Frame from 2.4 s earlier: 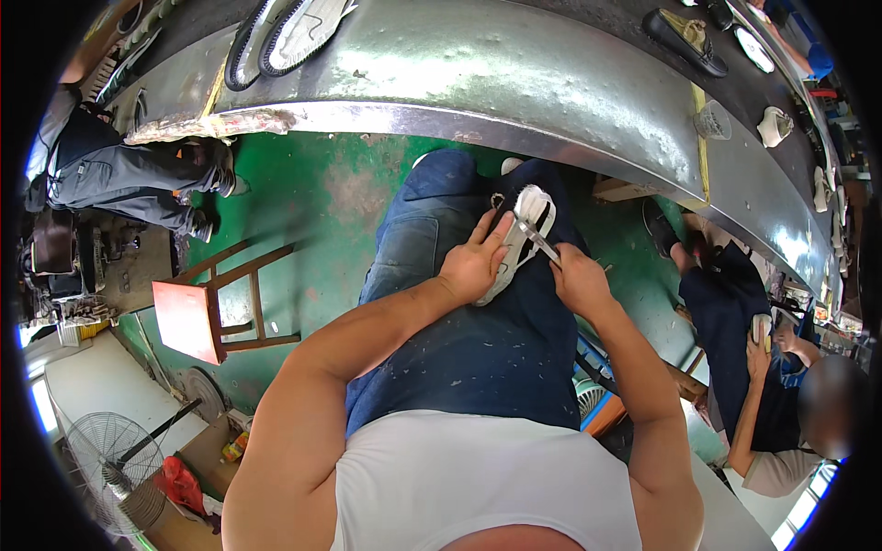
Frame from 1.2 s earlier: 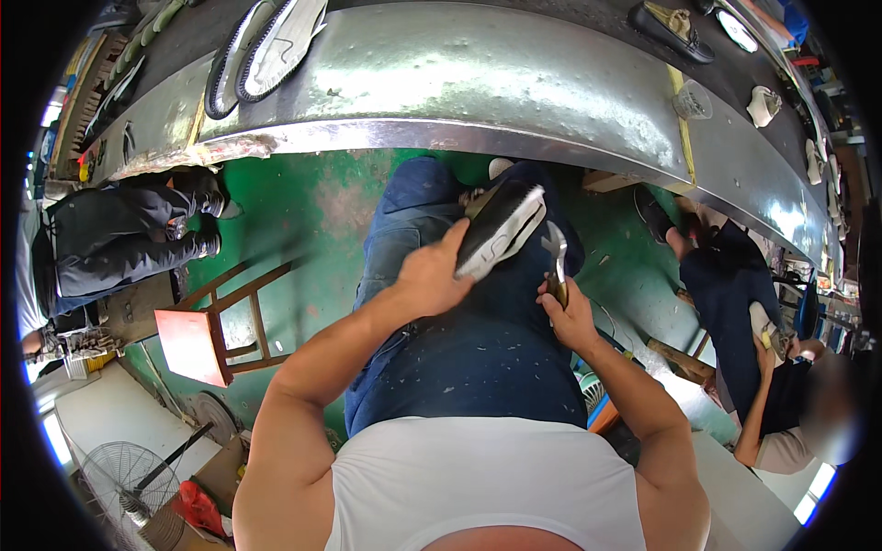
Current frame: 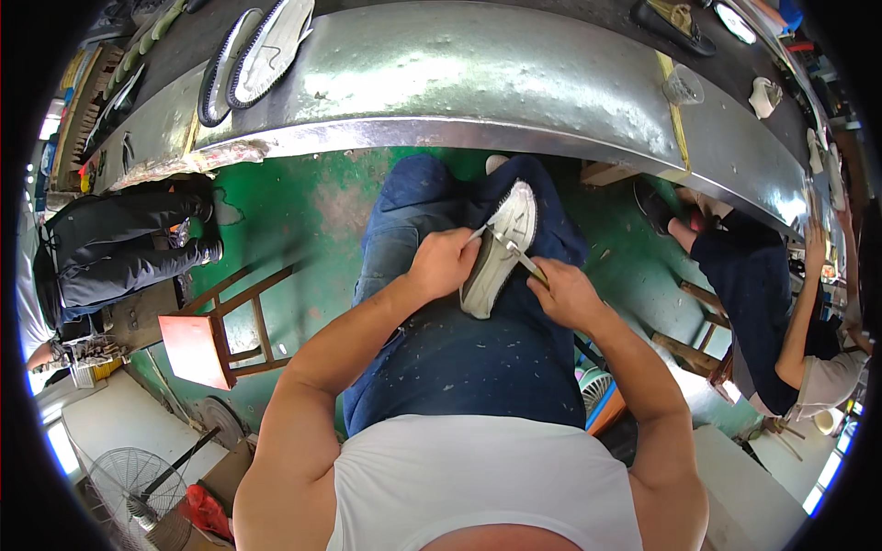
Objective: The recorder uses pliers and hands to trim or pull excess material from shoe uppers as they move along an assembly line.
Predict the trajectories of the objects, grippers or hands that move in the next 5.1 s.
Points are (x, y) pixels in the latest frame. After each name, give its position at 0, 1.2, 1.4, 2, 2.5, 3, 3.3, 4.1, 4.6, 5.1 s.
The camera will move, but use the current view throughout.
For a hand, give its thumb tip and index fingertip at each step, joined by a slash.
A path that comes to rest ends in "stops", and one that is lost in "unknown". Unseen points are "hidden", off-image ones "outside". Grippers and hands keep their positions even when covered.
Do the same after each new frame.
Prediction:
metal lasting pliers: (526, 263) (531, 261) (550, 247) (529, 224) (512, 277) (521, 298) (522, 315) (555, 265) (547, 258) (544, 251)
black and olive shoe with white underside: (498, 251) (496, 245) (497, 242) (492, 250) (492, 245) (503, 244) (506, 250) (474, 225) outside outside
left hand: (478, 242)/(476, 239) (501, 223)/(489, 211) (504, 221)/(486, 210) (510, 236)/(477, 216) (508, 231)/(483, 218) (503, 257)/(478, 212) (501, 278)/(468, 220) (424, 267)/(441, 203) outside (298, 14)/(276, 8)
right hand: (534, 278)/(536, 266) (533, 278)/(524, 285) (559, 273)/(550, 276) (537, 247)/(549, 251) (531, 297)/(533, 281) (546, 317)/(552, 307) (551, 328)/(555, 318) (555, 283)/(546, 290) (551, 273)/(542, 283) (548, 268)/(538, 278)

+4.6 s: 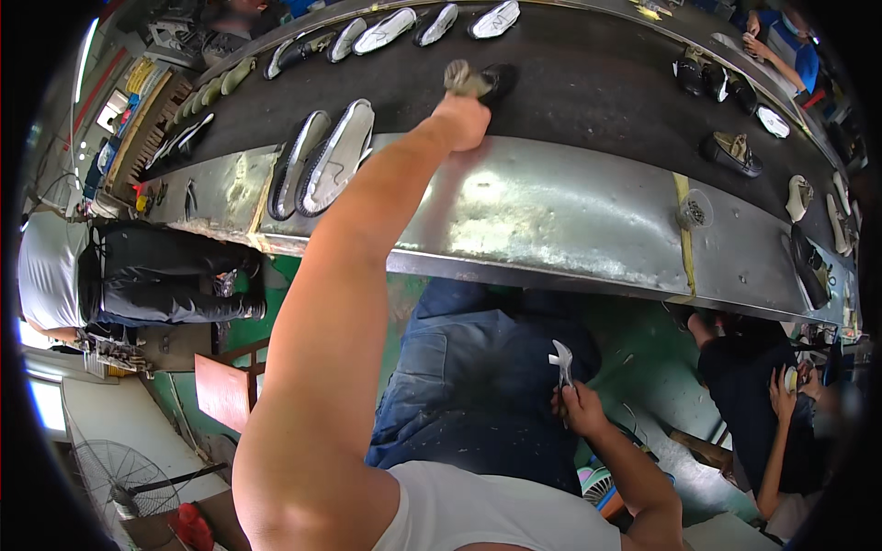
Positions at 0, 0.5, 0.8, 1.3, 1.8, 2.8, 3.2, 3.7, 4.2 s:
metal lasting pliers: (564, 372) (562, 365) (565, 366) (546, 328) (574, 278) (546, 358) (542, 357) (544, 327) (559, 371)
black and olive shoe with white underside: (481, 85) (494, 117) (494, 117) (494, 117) (494, 117) (494, 117) (494, 117) (494, 117) hidden
black and olive shoe with white underside: (336, 157) (340, 161) (356, 213) (505, 361) (520, 375) (509, 366) stops
left hand: (479, 112)/(482, 98) (360, 126)/(341, 112) (359, 218)/(332, 149) (486, 353)/(508, 302) (531, 356)/(538, 317) (511, 325)/(514, 300) stops
right hand: (565, 386)/(557, 393) (563, 381)/(554, 388) (562, 384)/(557, 391) (525, 368)/(541, 340) (562, 318)/(571, 307) (535, 379)/(534, 387) (540, 379)/(552, 378) (548, 343)/(548, 357) (556, 370)/(537, 370)

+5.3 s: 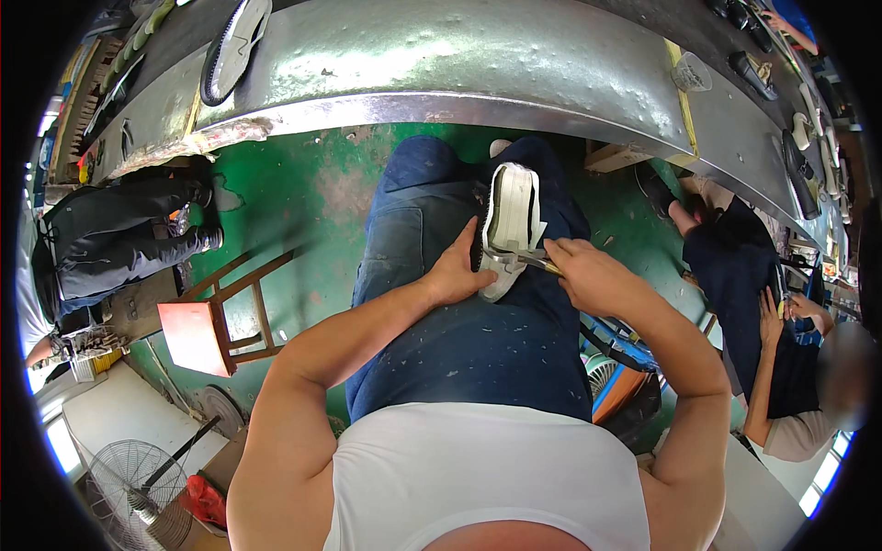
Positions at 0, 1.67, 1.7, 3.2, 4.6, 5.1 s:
metal lasting pliers: (528, 259) (521, 204) (523, 206) (533, 252) (529, 246) (519, 195)
left hand: (488, 275)/(472, 218) (508, 251)/(501, 208) (504, 249)/(492, 206) (482, 232)/(482, 230) (497, 208)/(489, 197) (509, 212)/(491, 200)
right hand: (561, 277)/(555, 251) (531, 221)/(547, 224) (532, 221)/(548, 225) (550, 290)/(545, 277) (540, 275)/(529, 284) (529, 214)/(546, 231)

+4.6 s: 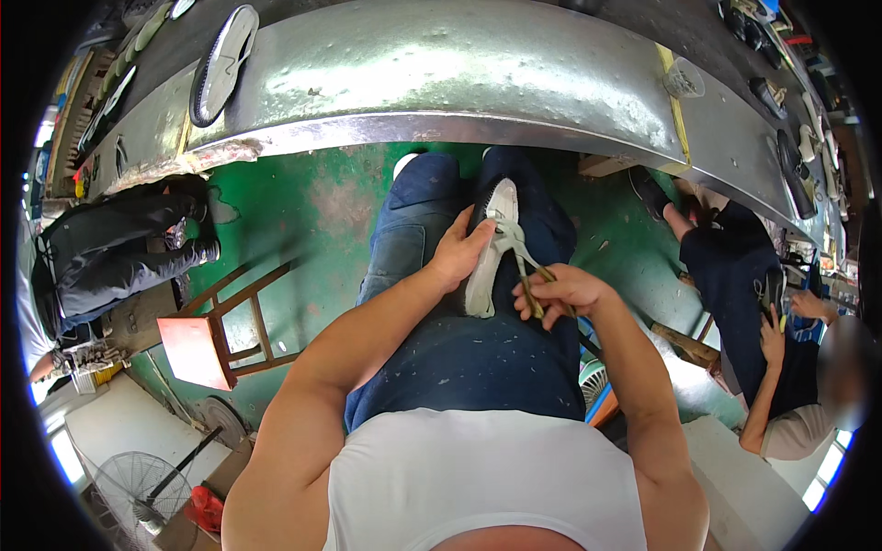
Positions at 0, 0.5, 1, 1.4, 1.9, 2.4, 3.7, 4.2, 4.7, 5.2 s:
metal lasting pliers: (522, 258) (512, 207) (523, 271) (502, 266) (524, 291) (526, 305) (560, 243) (554, 239) stops
black and olive shoe with white underside: (492, 248) (491, 249) (487, 245) (487, 248) (500, 249) (506, 244) (491, 187) outside outside outside
black shoe with white underside: (223, 66) (223, 66) (223, 66) (223, 66) (223, 66) (223, 66) (223, 66) (223, 66) (226, 62) (302, 168)
left hand: (490, 220)/(482, 208) (502, 223)/(484, 210) (498, 222)/(493, 217) (496, 226)/(491, 219) (498, 261)/(487, 216) (498, 269)/(474, 216) (430, 234)/(445, 159) outside (240, 41)/(216, 46) (274, 151)/(290, 130)
right hand: (534, 287)/(523, 295) (522, 226)/(539, 242) (545, 294)/(542, 282) (534, 280)/(535, 267) (537, 312)/(544, 304) (543, 325)/(549, 326) (561, 260)/(546, 270) (555, 255)/(543, 266) (555, 251)/(542, 263) (545, 263)/(542, 260)

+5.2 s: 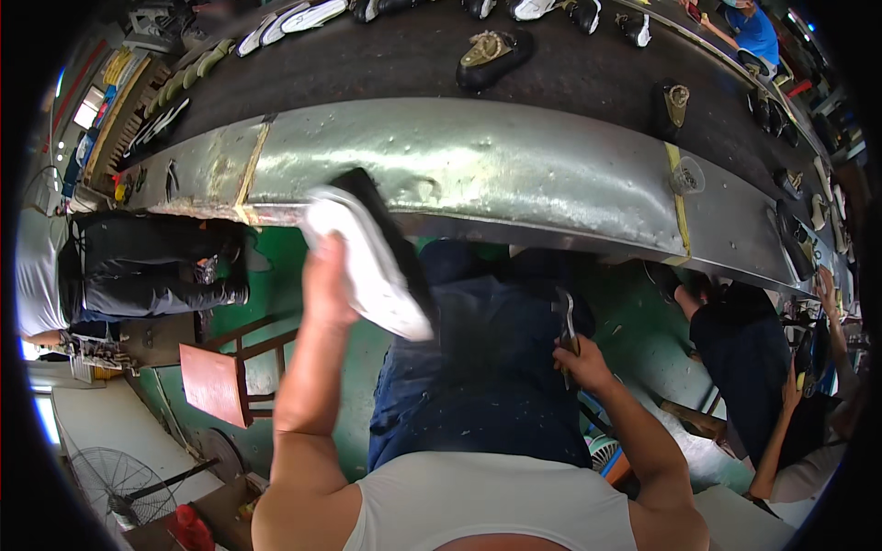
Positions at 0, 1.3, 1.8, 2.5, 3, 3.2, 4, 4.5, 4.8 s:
metal lasting pliers: (568, 328) (525, 318) (534, 331) (547, 306) (556, 356) (545, 348) (549, 323) (546, 304) (537, 325)
black shoe with white underside: (369, 256) (488, 333) (488, 334) (507, 326) (526, 328) (528, 329) (523, 322) stops
left hand: (339, 233)/(351, 214) (490, 290)/(489, 265) (490, 291)/(489, 266) (487, 333)/(495, 313) (513, 357)/(505, 305) (508, 336)/(511, 307) (514, 323)/(514, 290) (515, 337)/(515, 298) (505, 341)/(490, 305)
right hand: (560, 346)/(557, 344) (522, 345)/(524, 334) (542, 354)/(540, 358) (526, 336)/(538, 326) (564, 373)/(565, 349) (560, 367)/(558, 342) (564, 345)/(570, 335) (550, 319)/(556, 318) (545, 339)/(548, 335)

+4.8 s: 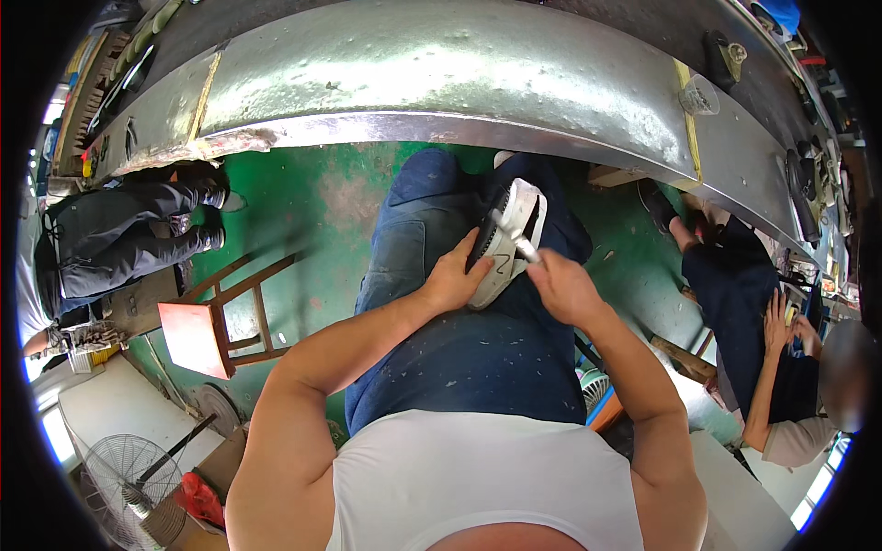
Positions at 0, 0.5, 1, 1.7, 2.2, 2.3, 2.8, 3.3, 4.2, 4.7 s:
metal lasting pliers: (524, 245) (576, 258) (540, 267) (517, 257) (533, 264) (535, 263) (522, 210) (528, 276) (528, 304) (525, 274)
black shoe with white underside: (506, 244) (510, 221) (500, 252) (493, 250) (503, 253) (503, 254) (497, 251) (495, 249) (506, 247) (506, 247)
left hand: (488, 264)/(470, 224) (515, 219)/(507, 161) (484, 215)/(493, 213) (482, 215)/(481, 208) (507, 225)/(497, 210) (509, 226)/(497, 212) (508, 227)/(475, 212) (515, 228)/(476, 211) (502, 258)/(475, 211) (499, 293)/(466, 226)
right hand: (534, 261)/(537, 258) (559, 285)/(559, 274) (549, 297)/(549, 260) (518, 276)/(528, 278) (529, 282)/(529, 294) (538, 284)/(533, 295) (529, 227)/(543, 242) (547, 300)/(553, 293) (543, 328)/(550, 326) (535, 294)/(543, 295)

